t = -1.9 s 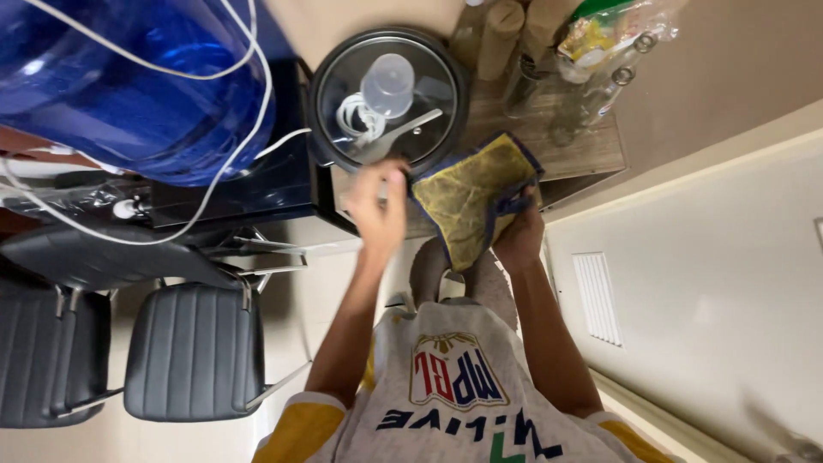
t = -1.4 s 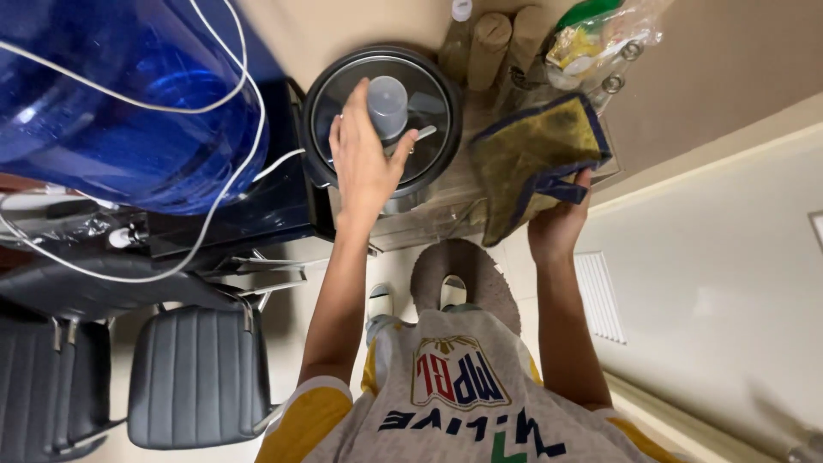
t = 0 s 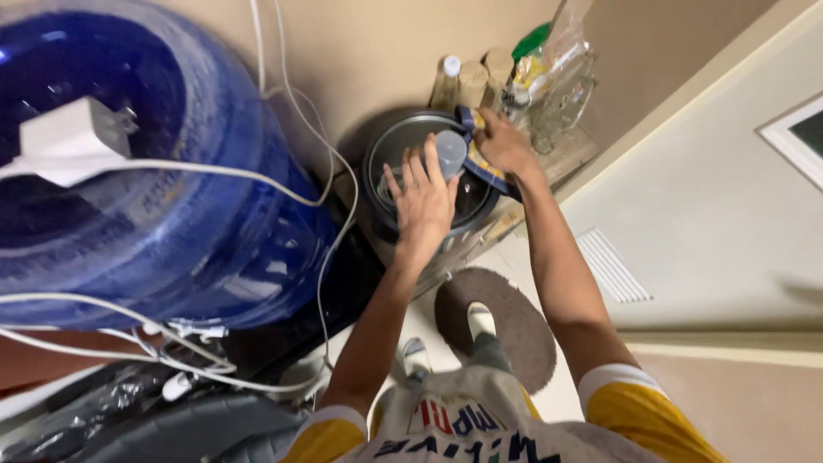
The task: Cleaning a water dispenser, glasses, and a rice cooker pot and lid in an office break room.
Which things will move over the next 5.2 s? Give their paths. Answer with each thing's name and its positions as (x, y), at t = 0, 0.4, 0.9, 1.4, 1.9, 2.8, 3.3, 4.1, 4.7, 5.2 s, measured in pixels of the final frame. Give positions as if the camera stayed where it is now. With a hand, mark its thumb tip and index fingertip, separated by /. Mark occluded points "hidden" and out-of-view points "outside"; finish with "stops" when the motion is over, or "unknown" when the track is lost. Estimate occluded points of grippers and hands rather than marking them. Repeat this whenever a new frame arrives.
yellow cloth pot holder with blue trim: (484, 157) (477, 207) (467, 140) (482, 207) (482, 132) (500, 220) (511, 210) (491, 191) (484, 183) (493, 166)
left hand: (457, 179)/(427, 135) (455, 188)/(428, 140) (459, 180)/(429, 138) (456, 178)/(425, 136) (459, 183)/(432, 139) (465, 189)/(420, 147) (474, 183)/(434, 151) (434, 179)/(422, 151) (432, 186)/(419, 155) (428, 191)/(418, 154)
right hand: (478, 135)/(478, 109) (488, 191)/(509, 164) (461, 135)/(450, 103) (492, 186)/(513, 158) (462, 123)/(450, 101) (507, 192)/(517, 171) (521, 179)/(526, 162) (501, 176)/(520, 146) (500, 160)/(531, 136) (508, 130)/(518, 113)

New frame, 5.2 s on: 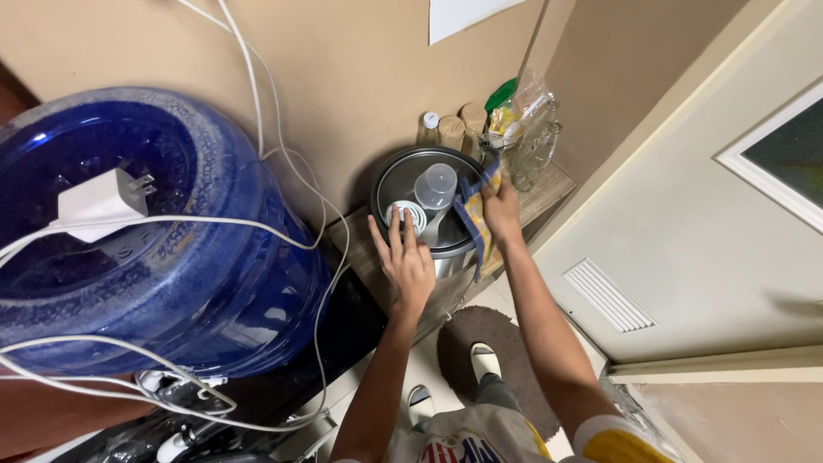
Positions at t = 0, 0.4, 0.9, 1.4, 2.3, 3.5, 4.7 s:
yellow cloth pot holder with blue trim: (478, 216) (464, 245) (491, 192) (480, 160) (507, 176) (576, 234) (552, 217)
small translucent plastic measuring cup: (436, 186) (436, 186) (436, 186) (436, 186) (480, 142) (561, 189) hidden
glass rice cooker lid with black knob: (430, 201) (430, 201) (430, 201) (430, 201) (430, 201) (430, 201) (489, 196)
left hand: (418, 243)/(405, 211) (419, 246)/(408, 215) (424, 237)/(421, 201) (434, 229)/(441, 199) (465, 176)/(433, 150) (554, 222)/(547, 199) (472, 193)/(470, 182)
right hand: (487, 182)/(495, 167) (476, 236)/(506, 212) (494, 172)/(485, 145) (470, 156)/(447, 138) (514, 152)/(513, 125) (585, 242)/(579, 233) (581, 205)/(572, 197)

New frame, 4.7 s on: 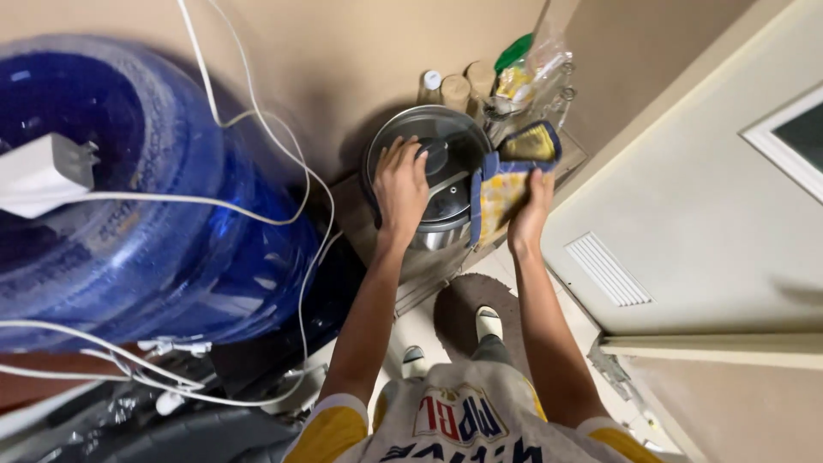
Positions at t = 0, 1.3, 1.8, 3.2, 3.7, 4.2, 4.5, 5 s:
yellow cloth pot holder with blue trim: (508, 183) (662, 252) (619, 272) (564, 248) (606, 234) (625, 220) (620, 202) (615, 216)
glass rice cooker lid with black knob: (430, 161) (626, 217) (574, 219) (545, 204) (566, 204) (549, 222) (547, 227) (550, 214)
left hand: (422, 156)/(420, 145) (614, 215)/(627, 204) (573, 214)/(573, 202) (549, 208)/(554, 193) (566, 204)/(566, 181) (563, 226)/(572, 198) (550, 235)/(559, 218) (566, 211)/(567, 188)
right hand: (536, 170)/(530, 161) (696, 229)/(657, 219) (654, 252)/(622, 248) (577, 242)/(547, 220) (585, 237)/(584, 210) (637, 200)/(617, 174) (627, 200)/(599, 189) (644, 201)/(619, 181)

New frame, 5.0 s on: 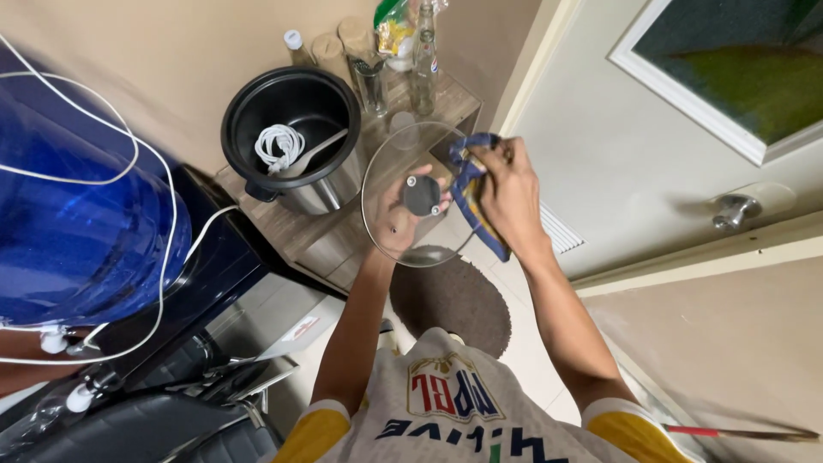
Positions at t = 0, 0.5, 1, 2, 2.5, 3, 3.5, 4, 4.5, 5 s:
yellow cloth pot holder with blue trim: (473, 193) (451, 241) (436, 246) (419, 259) (477, 239) (501, 227) (484, 200) (479, 204) (476, 207) (459, 236)
glass rice cooker lid with black knob: (422, 194) (408, 185) (430, 197) (418, 191) (443, 187) (457, 192) (447, 193) (444, 197) (441, 202) (433, 202)
left hand: (423, 194)/(426, 168) (406, 184)/(409, 161) (422, 202)/(427, 172) (411, 196)/(401, 164) (414, 201)/(394, 177) (398, 197)/(411, 187) (389, 197)/(403, 188) (387, 192)/(404, 187) (386, 195)/(401, 190) (408, 218)/(416, 208)
right hand: (498, 175)/(473, 157) (469, 219)/(443, 203) (453, 222)/(420, 208) (431, 243)/(438, 212) (491, 213)/(487, 209) (513, 208)/(511, 202) (489, 223)/(467, 198) (485, 227)/(457, 213) (489, 228)/(463, 206) (463, 232)/(461, 212)

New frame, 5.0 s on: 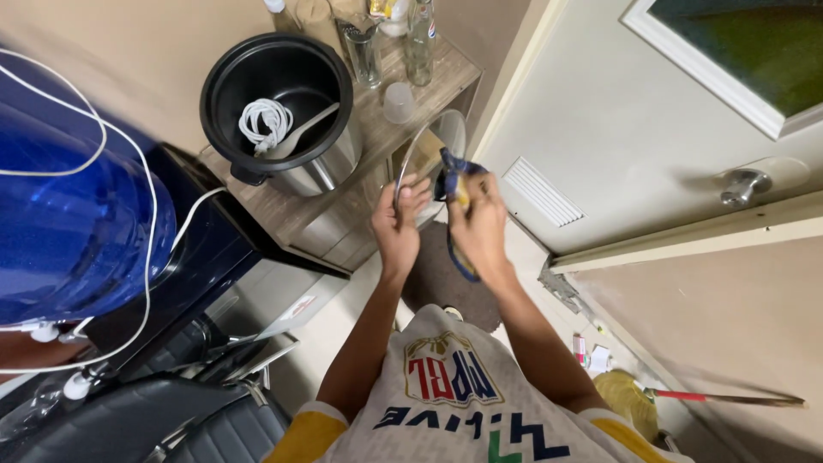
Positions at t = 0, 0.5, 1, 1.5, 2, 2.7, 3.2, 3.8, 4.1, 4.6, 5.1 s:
yellow cloth pot holder with blue trim: (459, 206) (436, 234) (428, 245) (463, 202) (470, 206) (447, 211) (438, 209) (421, 206) (426, 205) (400, 121) (439, 142)
glass rice cooker lid with black knob: (431, 170) (423, 164) (412, 163) (448, 173) (459, 180) (430, 187) (408, 182) (392, 183) (374, 174) (325, 180) (375, 185)
left hand: (405, 188)/(413, 177) (409, 198)/(415, 180) (389, 196)/(393, 178) (421, 203)/(429, 188) (438, 219)/(443, 202) (420, 228)/(421, 216) (388, 215)/(393, 198) (389, 215)/(391, 199) (350, 211)/(354, 193) (287, 170)/(296, 156) (351, 163)/(357, 151)
right hand: (463, 201)/(461, 179) (438, 202)/(438, 197) (432, 215)/(430, 207) (474, 185)/(480, 178) (478, 184)/(481, 177) (444, 196)/(446, 189) (444, 189)/(440, 188) (412, 224)/(419, 196) (430, 186)/(430, 177) (409, 93)/(421, 68) (451, 94)/(450, 99)

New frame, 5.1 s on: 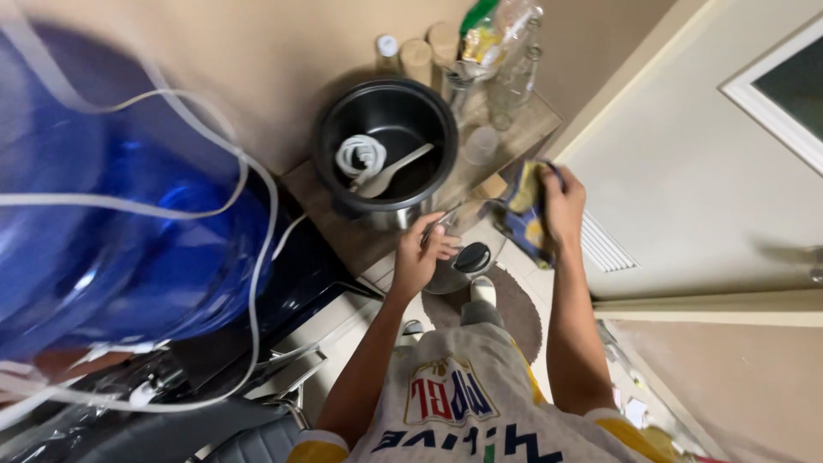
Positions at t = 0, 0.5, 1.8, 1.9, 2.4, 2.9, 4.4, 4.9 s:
yellow cloth pot holder with blue trim: (525, 212) (598, 235) (589, 195) (589, 193) (597, 199) (591, 195) (554, 156) (566, 170)
glass rice cooker lid with black knob: (460, 251) (588, 160) (577, 116) (576, 114) (583, 115) (589, 105) (554, 83) (553, 82)
empty clear glass soda bottle: (512, 93) (512, 93) (512, 93) (486, 97) (487, 103) (509, 144) (516, 170) (514, 178)
empty clear glass soda bottle: (518, 54) (518, 54) (518, 54) (493, 65) (493, 69) (510, 99) (514, 130) (516, 138)
left hand: (441, 227)/(446, 214) (499, 172)/(502, 163) (525, 79)/(522, 68) (521, 78)/(524, 61) (518, 73)/(523, 43) (543, 101)/(556, 64) (552, 134)/(556, 102) (551, 144)/(557, 113)
right hand: (546, 171)/(540, 172) (604, 189)/(595, 189) (600, 151)/(592, 156) (599, 150)/(592, 155) (613, 155)/(606, 159) (615, 145)/(604, 147) (559, 122)/(567, 139) (577, 139)/(570, 129)

